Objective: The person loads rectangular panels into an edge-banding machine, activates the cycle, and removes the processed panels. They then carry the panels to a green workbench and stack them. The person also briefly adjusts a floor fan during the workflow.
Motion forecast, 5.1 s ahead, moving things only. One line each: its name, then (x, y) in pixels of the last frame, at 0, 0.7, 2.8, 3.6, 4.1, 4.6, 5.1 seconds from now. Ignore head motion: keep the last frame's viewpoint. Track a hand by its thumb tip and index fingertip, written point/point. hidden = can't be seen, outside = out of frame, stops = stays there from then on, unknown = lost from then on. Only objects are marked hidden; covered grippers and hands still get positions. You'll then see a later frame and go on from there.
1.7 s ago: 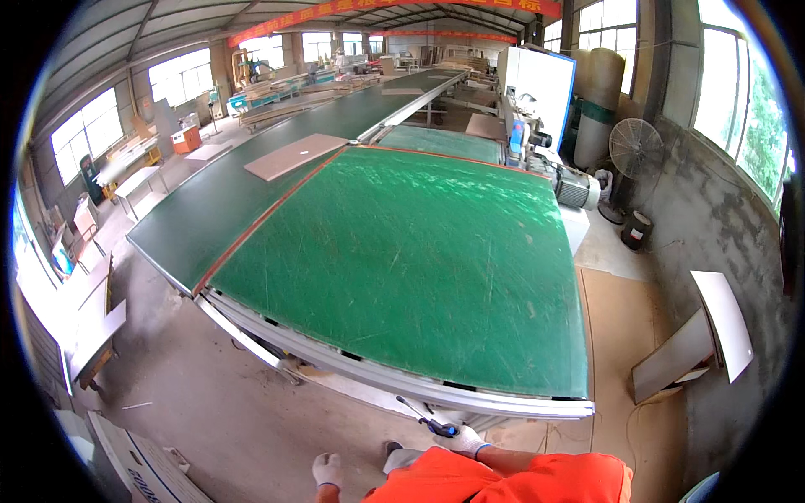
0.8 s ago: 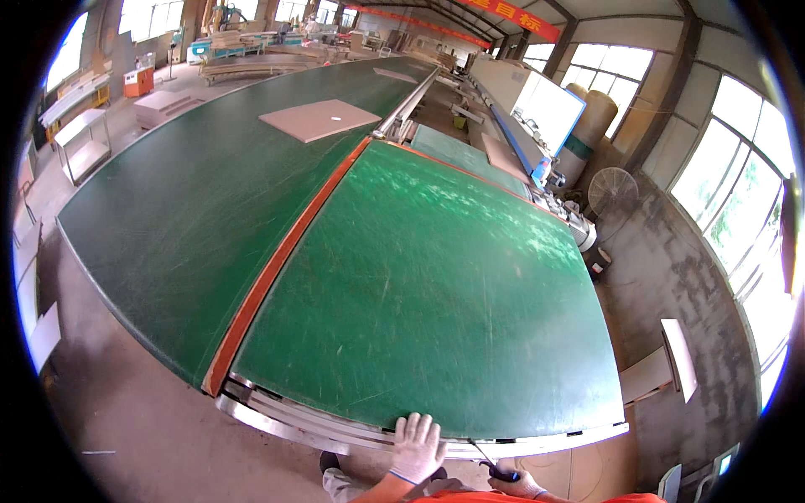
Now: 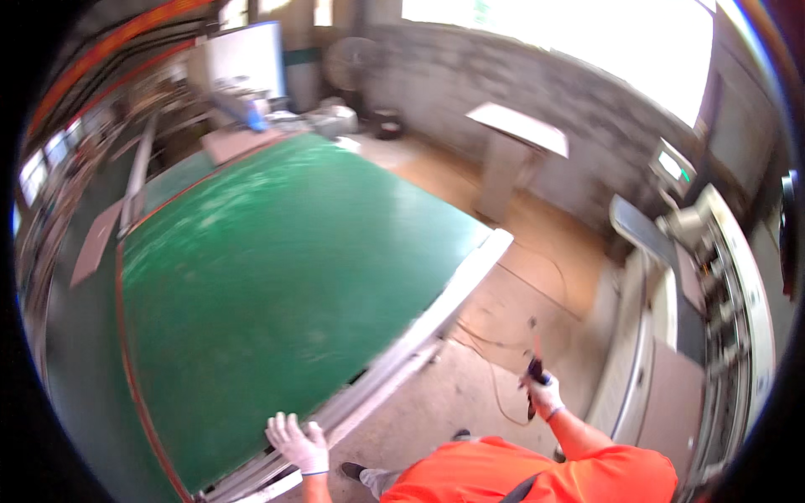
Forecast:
blue and black air blow gun: (536, 371) (651, 343) (691, 303) (687, 288) (707, 277) (723, 259) (618, 235)
small brown panel with white label: (689, 277) (689, 277) (680, 262) (684, 259) (685, 261) (678, 257) (678, 257)
thin orange air hose: (497, 390) (605, 367) (676, 313) (672, 309) (686, 283) (644, 259) (597, 237)
left hand: (312, 426)/(293, 419) (527, 325)/(524, 317) (645, 251)/(641, 247) (656, 267)/(653, 260) (655, 267)/(651, 264) (606, 280)/(595, 278) (542, 258)/(530, 261)
right hand: (526, 382)/(528, 384) (660, 336)/(652, 339) (688, 300)/(691, 308) (684, 285)/(686, 294) (705, 273)/(705, 281) (719, 254)/(720, 264) (621, 237)/(620, 238)

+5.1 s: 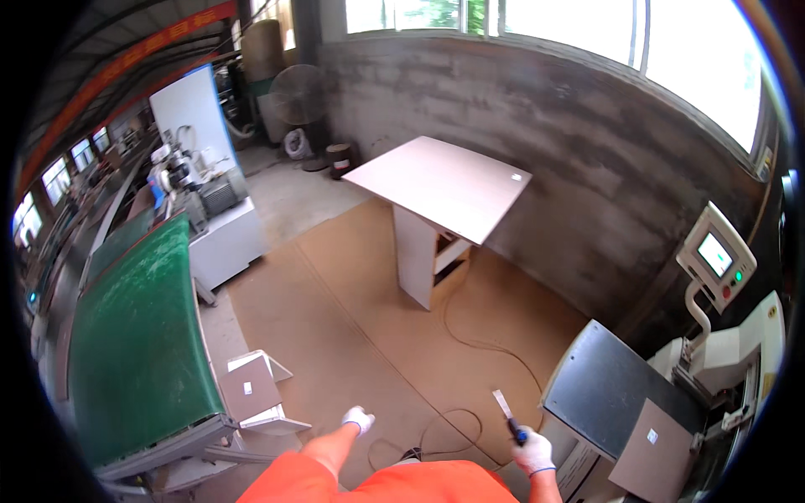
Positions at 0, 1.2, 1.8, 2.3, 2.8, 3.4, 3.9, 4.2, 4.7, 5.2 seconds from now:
blue and black air blow gun: (516, 430) (389, 436) (406, 402) (363, 299) (330, 247) (318, 182) (307, 158) (308, 169) (296, 159) (266, 150)
thin orange air hose: (459, 428) (385, 402) (388, 382) (419, 300) (384, 261) hidden hidden hidden hidden hidden
left hand: (374, 418)/(363, 412) (302, 415)/(298, 409) (285, 355)/(286, 354) (269, 299)/(270, 302) (242, 238)/(242, 240) (248, 171)/(249, 173) (243, 150)/(242, 150) (244, 119)/(243, 120) (280, 91)/(281, 87) (302, 96)/(310, 88)
right hand: (514, 439)/(520, 433) (397, 435)/(394, 430) (405, 407)/(412, 406) (368, 306)/(368, 304) (327, 257)/(333, 260) (313, 185)/(318, 188) (302, 159)/(307, 162) (303, 170)/(307, 174) (292, 159)/(295, 161) (264, 149)/(265, 151)

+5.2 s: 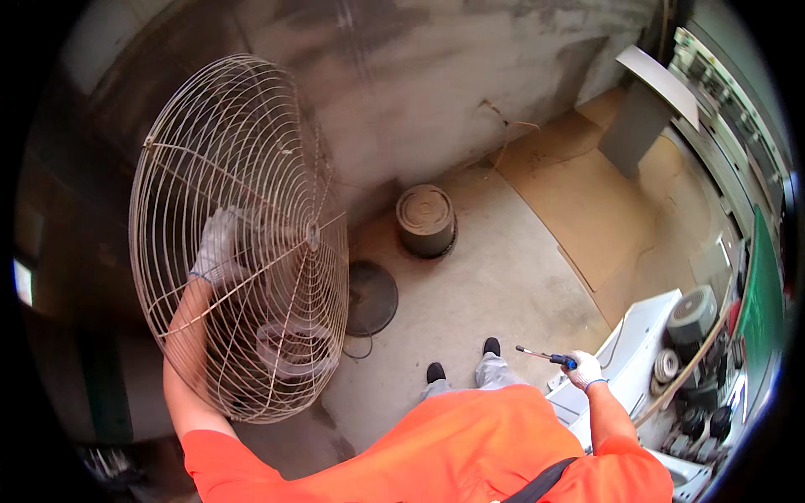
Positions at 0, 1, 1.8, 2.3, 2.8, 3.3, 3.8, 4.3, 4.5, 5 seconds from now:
blue and black air blow gun: (561, 360) (551, 361) (550, 358) (549, 357) (568, 348) (723, 262) (771, 259) (766, 299) hidden (773, 236)
pedestal fan with wire cage: (241, 239) (265, 240) (265, 241) (265, 239) (266, 236) hidden hidden hidden hidden hidden
thin orange air hose: hidden hidden hidden hidden hidden hidden (732, 219) (741, 245) (743, 229) (738, 140)
left hand: (247, 266)/(234, 212) (264, 279)/(237, 220) (266, 277)/(233, 220) (260, 279)/(220, 228) (284, 316)/(254, 310) (528, 286)/(522, 290) (692, 170)/(692, 188) (715, 221)/(708, 227) (699, 191)/(695, 190) (725, 109)/(724, 109)
right hand: (563, 366)/(565, 360) (554, 369)/(556, 362) (554, 366)/(555, 356) (553, 365)/(554, 357) (569, 354)/(568, 345) (721, 254)/(718, 248) (772, 263)/(770, 254) (771, 305)/(770, 301) unknown

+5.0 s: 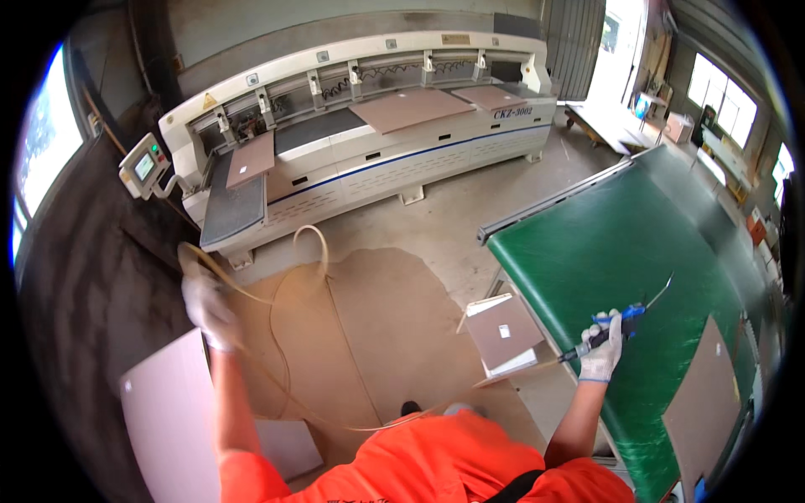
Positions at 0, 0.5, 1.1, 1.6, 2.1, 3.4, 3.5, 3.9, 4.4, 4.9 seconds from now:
blue and black air blow gun: (616, 323) (512, 208) (418, 158) (317, 140) (295, 145) (288, 129) (289, 130) (269, 100) (257, 95) (254, 92)
thin orange air hose: (314, 415) (432, 257) (411, 197) (343, 160) hidden (307, 147) (308, 147) (279, 117) (277, 132) (283, 156)
left hand: (211, 306)/(213, 298) (320, 370)/(319, 377) (316, 300)/(316, 308) (273, 190)/(275, 196) (284, 180)/(287, 184) (273, 152)/(259, 151) (273, 151)/(259, 151) (274, 145)/(266, 147) (296, 158)/(279, 163) (298, 273)/(301, 279)
right hand: (620, 315)/(614, 311) (506, 203)/(510, 203) (411, 164)/(414, 163) (316, 148)/(321, 152) (295, 148)/(299, 150) (288, 134)/(292, 135) (289, 134)/(293, 135) (269, 103)/(270, 104) (254, 91)/(254, 99) (253, 85)/(248, 94)

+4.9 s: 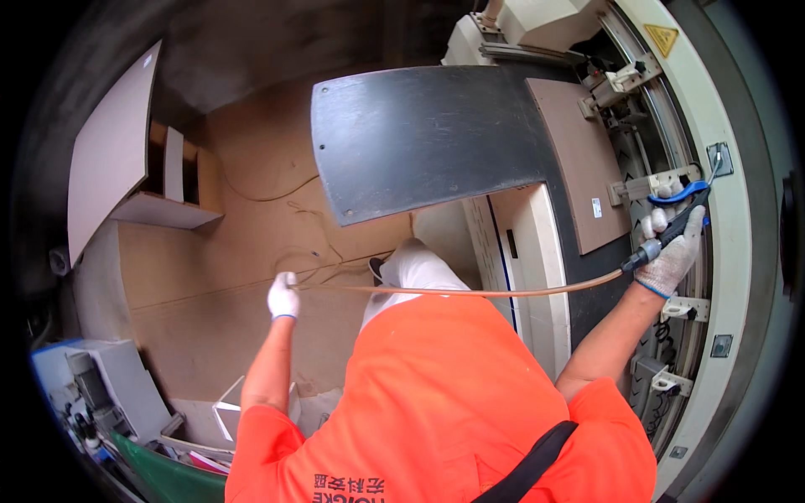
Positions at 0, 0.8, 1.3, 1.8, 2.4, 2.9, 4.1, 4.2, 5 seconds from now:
blue and black air blow gun: (679, 207) (656, 231) (636, 191) (651, 280) (626, 307) (500, 270) (527, 248) (515, 246) (420, 332)
thin orange air hose: (465, 293) (406, 282) (337, 204) (503, 308) (411, 401) (290, 324) (337, 285) (331, 293) (313, 336)
left hand: (296, 273)/(295, 273) (224, 254)/(232, 252) (120, 303)/(163, 310) (117, 413)/(194, 426) (106, 288)/(120, 239) (133, 298)/(141, 286) (382, 367)/(373, 360) (382, 375)/(374, 368) (361, 421)/(361, 420)
right hand: (700, 208)/(677, 183) (679, 235)/(657, 211) (652, 189)/(632, 168) (662, 277)/(652, 261) (628, 306)/(628, 288) (497, 266)/(494, 268) (511, 257)/(508, 266) (498, 255)/(496, 264) (421, 342)/(429, 342)

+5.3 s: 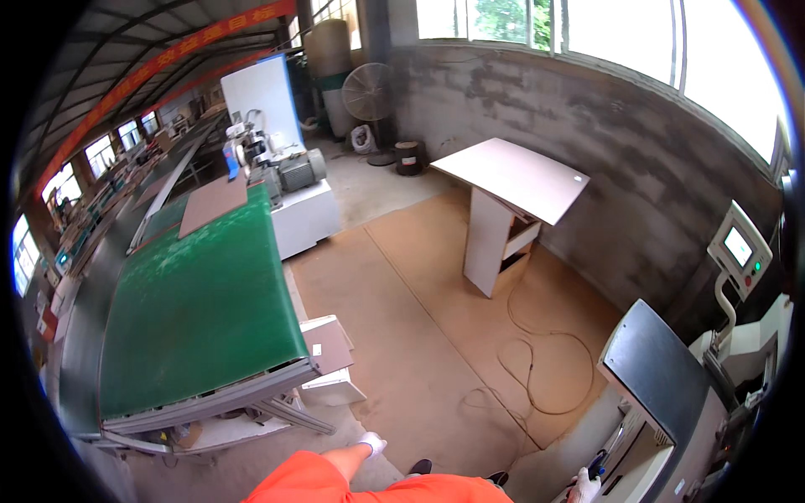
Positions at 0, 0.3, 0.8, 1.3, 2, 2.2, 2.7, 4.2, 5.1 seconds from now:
blue and black air blow gun: (595, 465) (612, 470) (651, 491) outside (632, 495) outside outside outside hidden
small brown panel with white label: (698, 446) (698, 446) (698, 446) (698, 446) (698, 446) (701, 446) (706, 445) outside hidden
thin orange air hose: (535, 377) (547, 378) (575, 396) outside outside outside outside hidden outside
left hand: (387, 442)/(380, 442) (435, 448)/(425, 447) (533, 452)/(528, 451) (616, 474)/(610, 473) (659, 458)/(642, 471) (640, 495)/(623, 492) (642, 499)/(650, 485) outside unknown
right hand: (586, 467)/(580, 475) (606, 471)/(604, 473) (642, 494)/(639, 496) outside (627, 490)/(622, 494) (631, 499)/outside (631, 496)/(621, 501) outside unknown

